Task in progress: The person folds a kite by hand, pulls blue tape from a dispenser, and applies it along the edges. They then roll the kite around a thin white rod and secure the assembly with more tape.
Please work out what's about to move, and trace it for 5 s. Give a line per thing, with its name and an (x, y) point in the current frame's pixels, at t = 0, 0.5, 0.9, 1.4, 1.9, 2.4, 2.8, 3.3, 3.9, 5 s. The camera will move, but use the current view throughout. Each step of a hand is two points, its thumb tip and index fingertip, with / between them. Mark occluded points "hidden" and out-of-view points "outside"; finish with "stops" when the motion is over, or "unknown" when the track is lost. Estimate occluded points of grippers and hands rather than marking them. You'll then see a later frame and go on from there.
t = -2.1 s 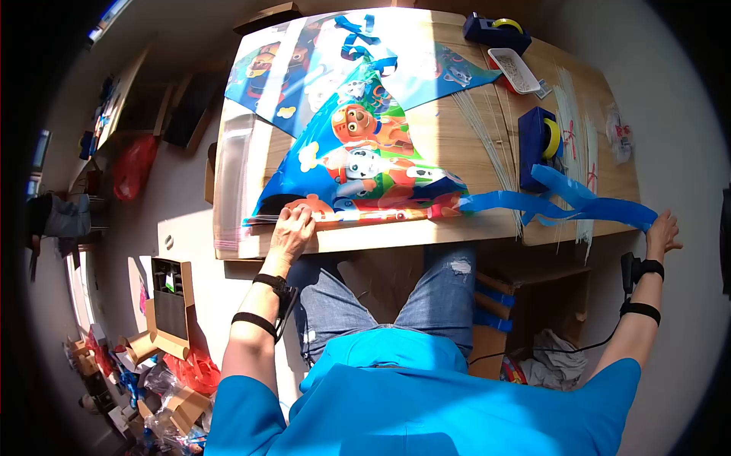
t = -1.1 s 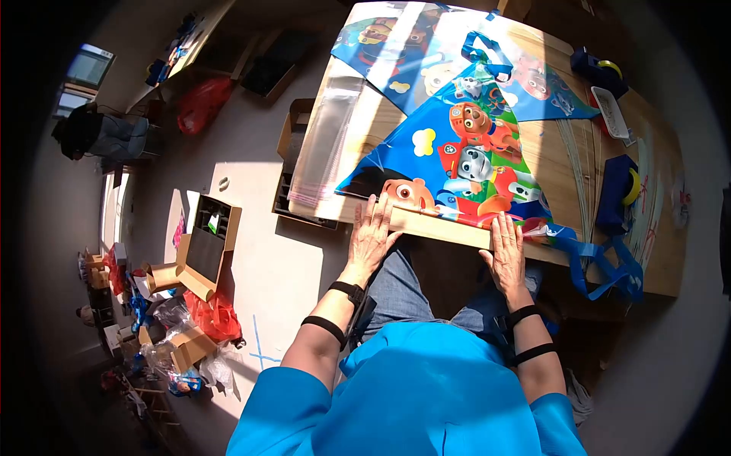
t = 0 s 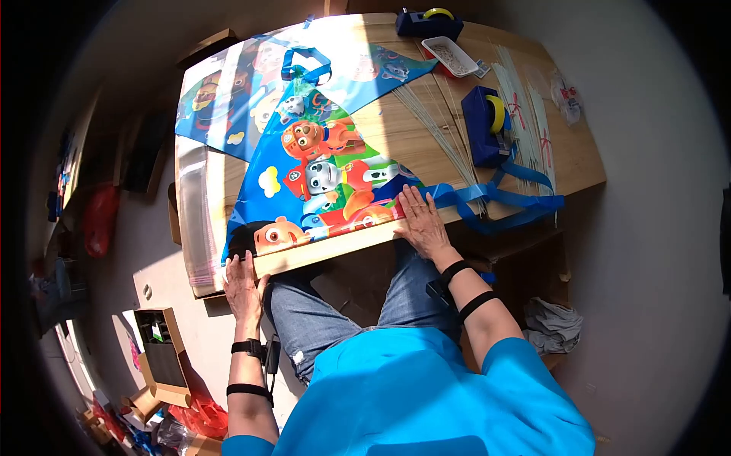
left hand: (266, 277)/(247, 252) (357, 251)/(349, 210) (356, 258)/(347, 218) (355, 262)/(348, 223) (339, 248)/(344, 226) (333, 238)/(335, 231) (336, 239)/(336, 236) (323, 253)/(328, 241) (279, 272)/(265, 251) (362, 269)/(359, 226)
right hand: (391, 235)/(398, 196) (444, 211)/(444, 205) (433, 206)/(435, 207) (452, 203)/(450, 206) (426, 202)/(432, 204) (430, 197)/(431, 202) (394, 226)/(395, 221) (387, 234)/(383, 229) (392, 238)/(382, 226) (427, 222)/(425, 224)

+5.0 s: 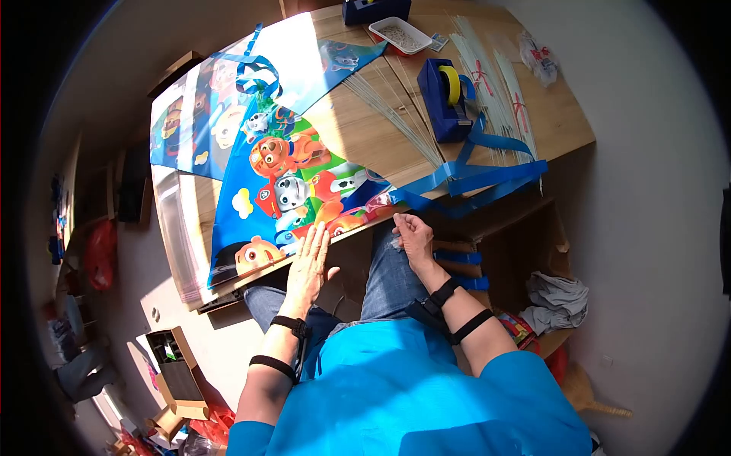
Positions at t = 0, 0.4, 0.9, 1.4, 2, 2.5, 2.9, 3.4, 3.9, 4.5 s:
blue ribbon kite tail: (468, 179) (471, 178) (477, 171) (475, 166) (480, 168) (468, 158) (463, 164) (457, 167) stops
left hand: (337, 270)/(326, 230) (336, 272)/(327, 231) (328, 274)/(328, 234) (321, 271)/(327, 231) (320, 270)/(326, 231) (315, 268)/(326, 230) stops
right hand: (395, 216)/(395, 218) (420, 188)/(438, 191) (440, 159)/(448, 152) (468, 143)/(466, 143) (482, 154)/(474, 166) (448, 153)/(462, 143) (418, 190)/(437, 192) (426, 181)/(426, 180) (404, 186)/(418, 192) (400, 189)/(413, 166)

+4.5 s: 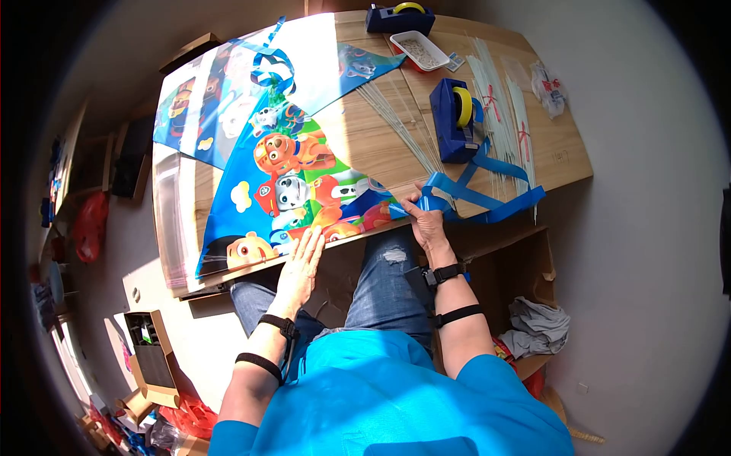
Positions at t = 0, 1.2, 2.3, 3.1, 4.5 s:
blue cartoon-print kite: hidden (289, 190) (290, 190) (289, 191) (264, 190)
blue ribbon kite tail: (455, 192) (470, 186) (449, 195) (489, 188) (323, 202)
right hand: (401, 203)/(415, 182) (509, 165)/(505, 168) (449, 182)/(449, 188) (555, 155)/(546, 154) (272, 197)/(263, 216)

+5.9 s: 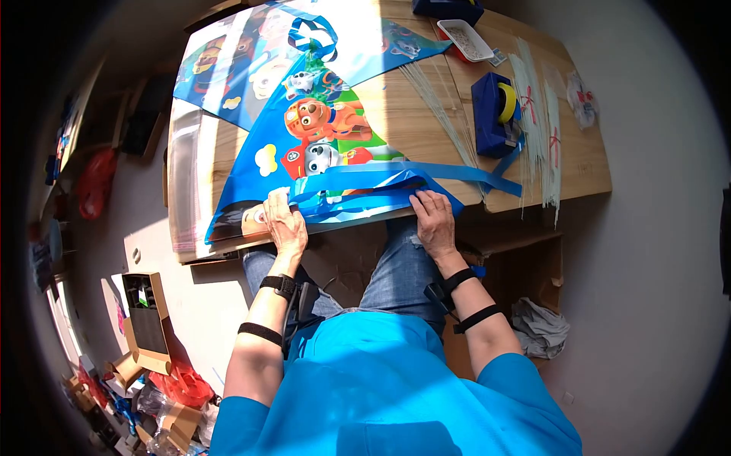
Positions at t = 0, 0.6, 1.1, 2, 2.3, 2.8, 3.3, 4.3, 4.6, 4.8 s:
blue ribbon kite tail: (365, 185) (352, 192) (348, 196) (368, 195) (381, 193) (384, 181) (386, 174) (375, 199) stops
left hand: (291, 207)/(288, 189) (275, 212)/(266, 186) (277, 222)/(274, 199) (263, 225)/(270, 202) (265, 221)/(270, 204) (266, 224)/(271, 203) (268, 220)/(272, 203) (272, 224)/(275, 195) (277, 224)/(281, 196) (279, 225)/(281, 196)
right hand: (420, 210)/(415, 196) (421, 214)/(417, 199) (418, 214)/(415, 203) (435, 191)/(439, 175) (485, 176)/(487, 156) (478, 185)/(483, 189) (448, 145)/(450, 167) (474, 182)/(475, 171) stops

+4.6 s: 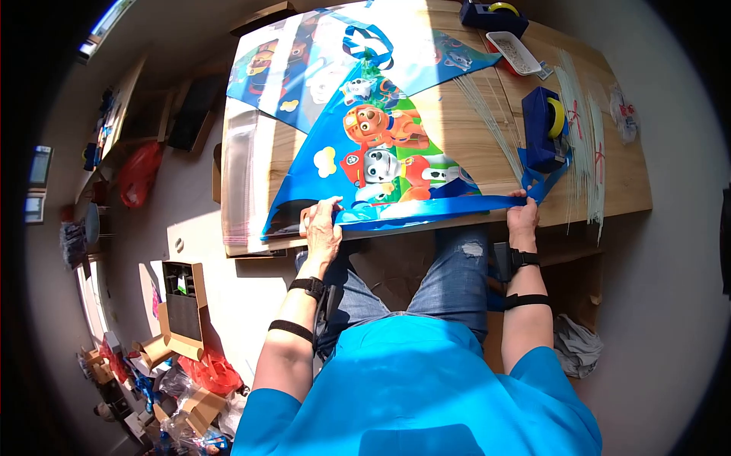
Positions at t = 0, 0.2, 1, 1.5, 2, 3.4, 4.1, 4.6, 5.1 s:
blue ribbon kite tail: (428, 210) (430, 210) (430, 206) (437, 205) (446, 206) (395, 208) (418, 205) stops
left hand: (334, 225)/(340, 198) (335, 226)/(340, 199) (341, 225)/(334, 192) (349, 213)/(344, 196) (353, 214)/(348, 205) (368, 222)/(363, 187) (361, 225)/(365, 203) (360, 224)/(367, 203) (366, 223)/(369, 206)
right hand: (526, 195)/(527, 186) (529, 193)/(530, 185) (532, 185)/(533, 178) (543, 183)/(543, 176) (548, 181)/(546, 174) (414, 206)/(413, 187) (464, 198)/(460, 158) (473, 196)/(463, 169) (480, 204)/(469, 187)

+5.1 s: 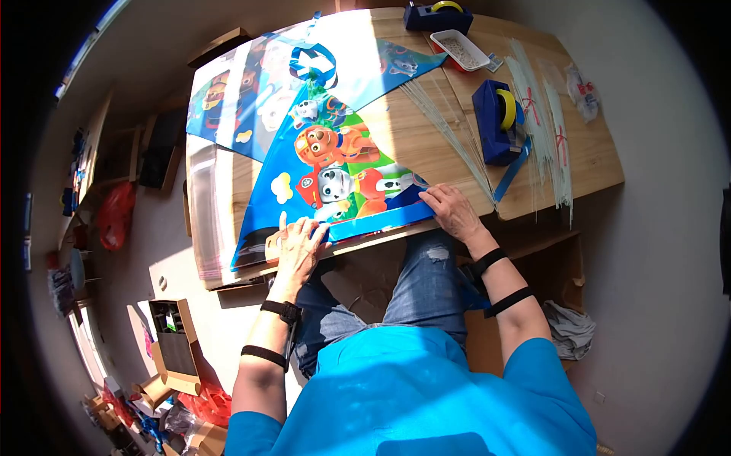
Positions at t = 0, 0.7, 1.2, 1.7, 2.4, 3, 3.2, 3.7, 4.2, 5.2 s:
left hand: (327, 243)/(327, 226) (328, 254)/(328, 226) (305, 244)/(316, 229) (305, 218)/(310, 214) (335, 245)/(322, 213) (332, 257)/(322, 222) (331, 256)/(321, 221) (298, 266)/(276, 236) (266, 254)/(238, 235) (336, 269)/(333, 231)
right hand: (437, 208)/(423, 192) (418, 234)/(407, 210) (427, 213)/(415, 204) (419, 190)/(420, 184) (402, 209)/(399, 179) (388, 235)/(388, 201) (384, 237)/(382, 204) (382, 243)/(383, 202) (382, 245)/(384, 202) (533, 200)/(531, 199)

